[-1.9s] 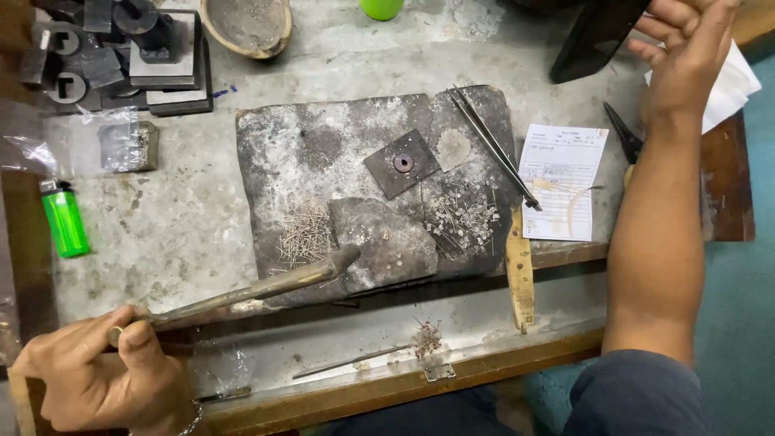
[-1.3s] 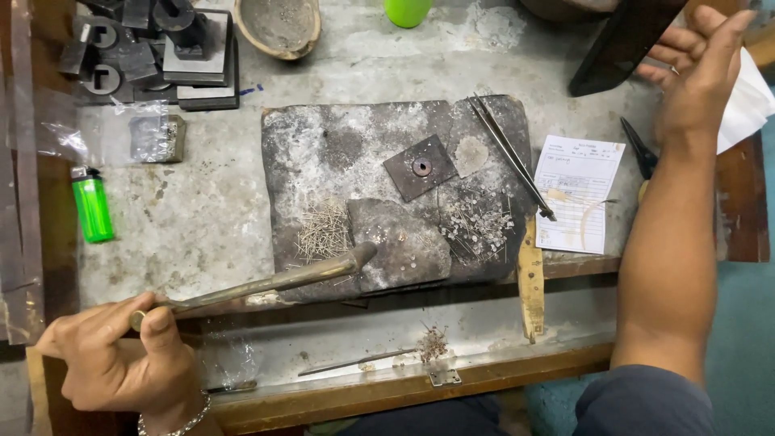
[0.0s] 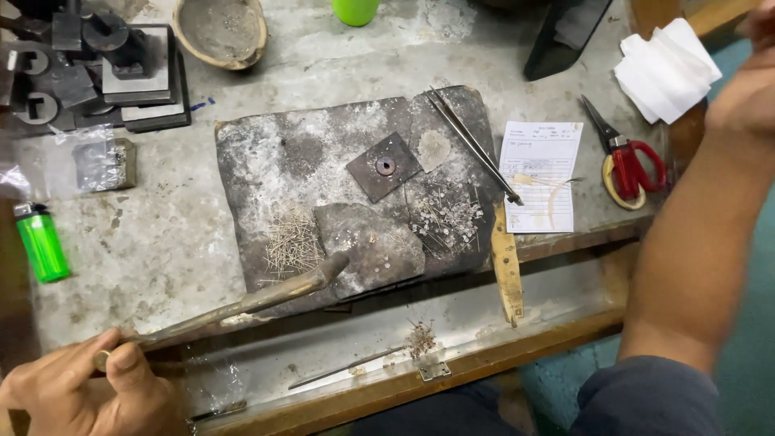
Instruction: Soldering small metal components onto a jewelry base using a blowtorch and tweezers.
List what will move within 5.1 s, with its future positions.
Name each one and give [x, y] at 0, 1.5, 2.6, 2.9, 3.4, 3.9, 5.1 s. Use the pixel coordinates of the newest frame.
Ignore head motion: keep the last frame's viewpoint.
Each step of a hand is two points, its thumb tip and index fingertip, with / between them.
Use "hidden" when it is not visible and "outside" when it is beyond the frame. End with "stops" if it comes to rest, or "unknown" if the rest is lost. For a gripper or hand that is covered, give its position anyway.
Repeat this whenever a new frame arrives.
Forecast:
red lighter: [625, 167] [641, 169] [629, 168] stops
left hand: [118, 334]/[126, 335] [135, 341]/[132, 334] [129, 330]/[123, 327] [129, 331]/[119, 329] [132, 333]/[124, 333] [128, 332]/[120, 334] [128, 338]/[123, 335]
right hand: outside/[756, 30] [636, 179]/[644, 185] [629, 178]/[648, 175] stops

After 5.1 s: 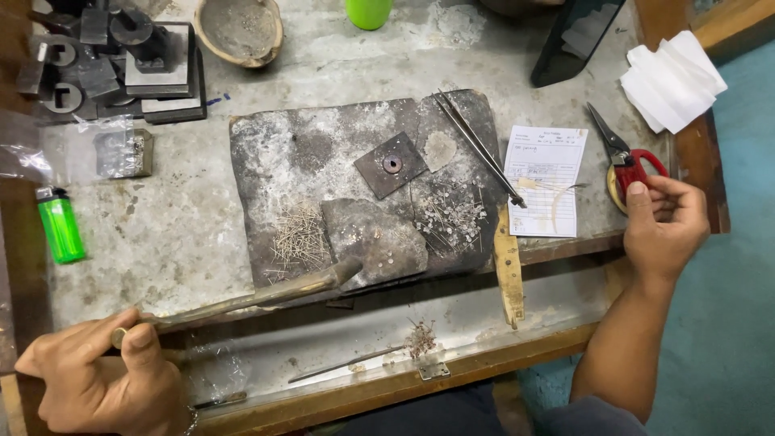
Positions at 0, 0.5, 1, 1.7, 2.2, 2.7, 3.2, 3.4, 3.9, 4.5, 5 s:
right hand: [637, 183]/[651, 180] [636, 182]/[654, 179] [598, 102]/[688, 54] [531, 44]/outside [574, 50]/[675, 5] [628, 70]/[669, 52] [591, 63]/[640, 4] [582, 64]/outside [589, 60]/[625, 12] [580, 67]/[609, 15] [577, 64]/[602, 19]

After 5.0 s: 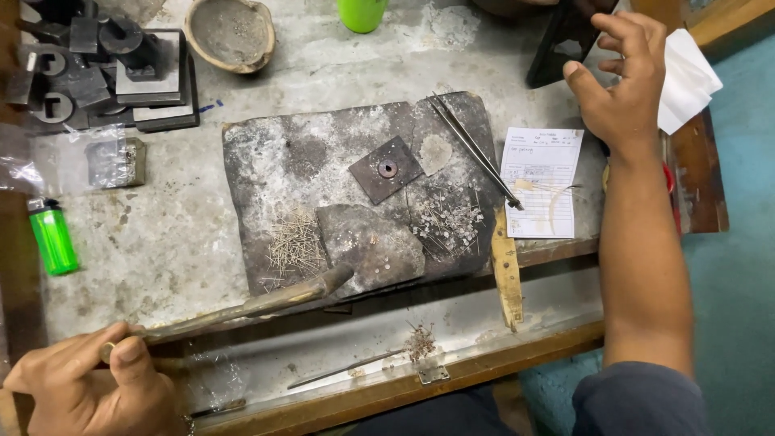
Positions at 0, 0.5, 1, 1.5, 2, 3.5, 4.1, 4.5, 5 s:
left hand: [130, 325]/[128, 325] [131, 325]/[126, 326] [134, 329]/[130, 326] [126, 331]/[128, 329] [125, 335]/[119, 328] [124, 338]/[117, 336] stops

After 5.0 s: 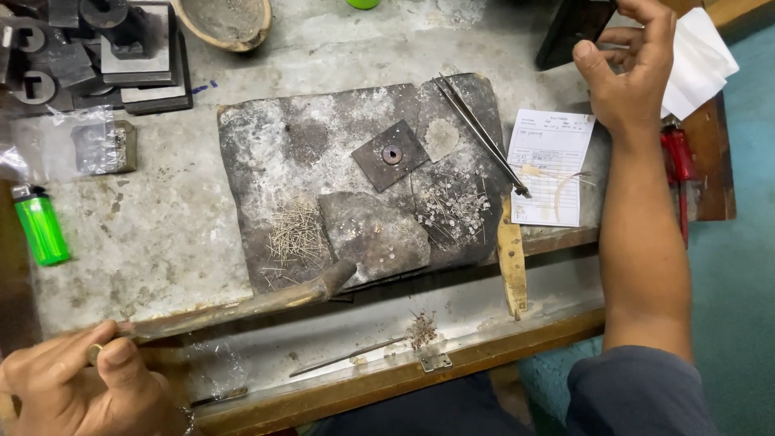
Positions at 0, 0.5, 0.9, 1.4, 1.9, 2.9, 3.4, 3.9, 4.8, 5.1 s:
right hand: [584, 45]/[620, 4] [577, 46]/[616, 3] [578, 47]/[617, 2] [576, 44]/[608, 12] [575, 43]/outside [574, 44]/outside [572, 45]/outside [573, 42]/outside [746, 25]/[728, 32] [698, 118]/[710, 98]

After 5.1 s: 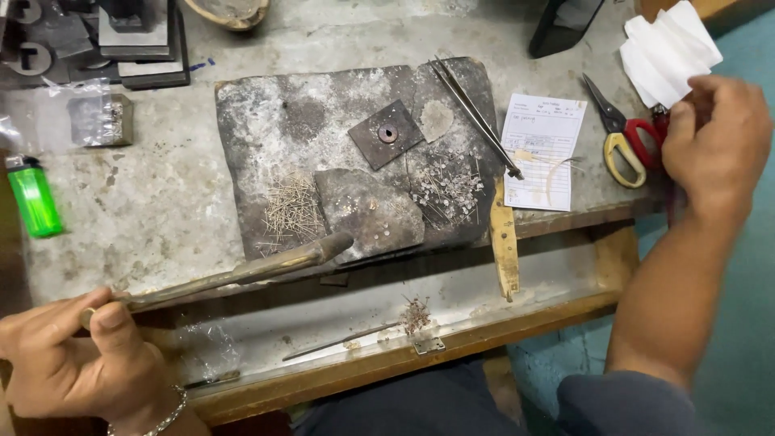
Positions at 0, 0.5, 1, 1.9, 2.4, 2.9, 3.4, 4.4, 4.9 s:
brass blowtorch: [209, 283] [215, 277] [217, 272] [213, 278] [214, 279] [213, 280] [213, 277] [214, 270] [210, 252]
red lighter: [661, 124] [665, 122] [710, 143] [709, 144] [706, 143] [719, 150] [736, 149] [470, 380] [411, 385]
left hand: [109, 303]/[98, 291] [116, 296]/[110, 291] [121, 296]/[114, 292] [117, 299]/[105, 297] [118, 297]/[108, 294] [117, 296]/[111, 293] [116, 298]/[107, 294] [121, 293]/[115, 293] [127, 277]/[121, 278]
right hand: [683, 101]/[695, 82] [661, 137]/[669, 112] [678, 130]/[721, 112] [677, 130]/[735, 111] [669, 130]/[719, 109] [692, 130]/[719, 113] [693, 144]/[732, 112] [439, 367]/[450, 362] [397, 360]/[403, 358]

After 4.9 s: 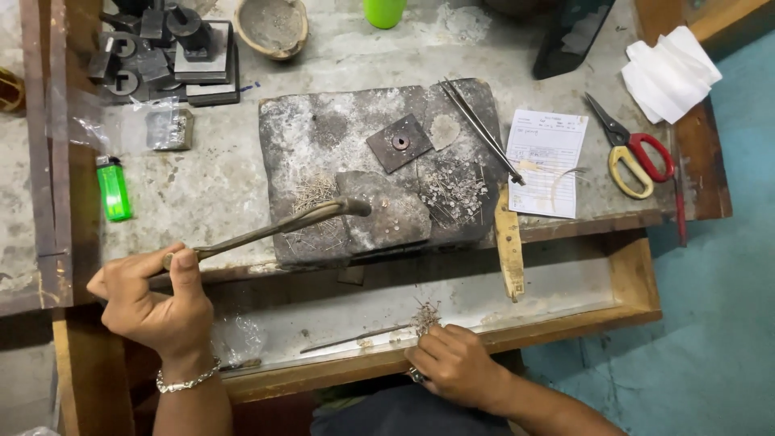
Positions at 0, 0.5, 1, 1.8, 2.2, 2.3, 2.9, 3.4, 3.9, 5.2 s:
brass blowtorch: [248, 237] [247, 245] [238, 212] [250, 228] [250, 235] [250, 243] [255, 254] [264, 258] [275, 280] [257, 260]
red lighter: [418, 375] [426, 400] [422, 406] [424, 380] [446, 302] [442, 280] [442, 261] [420, 276] [417, 279] [591, 163]
wooden workbench drawer: [363, 317] [371, 322] [363, 332] [363, 323] [349, 328] stops
left hand: [184, 250]/[178, 254] [170, 261]/[162, 268] [158, 234]/[148, 246] [194, 239]/[173, 238] [189, 249]/[170, 247] [190, 258]/[171, 255] [185, 270]/[168, 267] [198, 271]/[181, 268] [201, 295]/[179, 289] [187, 271]/[173, 269]
right hand: [407, 355]/[413, 354] [429, 369]/[425, 382] [436, 377]/[428, 388] [405, 406]/[412, 378] [433, 315]/[427, 286] [428, 291]/[426, 261] [441, 272]/[434, 242] [405, 282]/[413, 251] [398, 279]/[418, 257] [601, 163]/[606, 171]

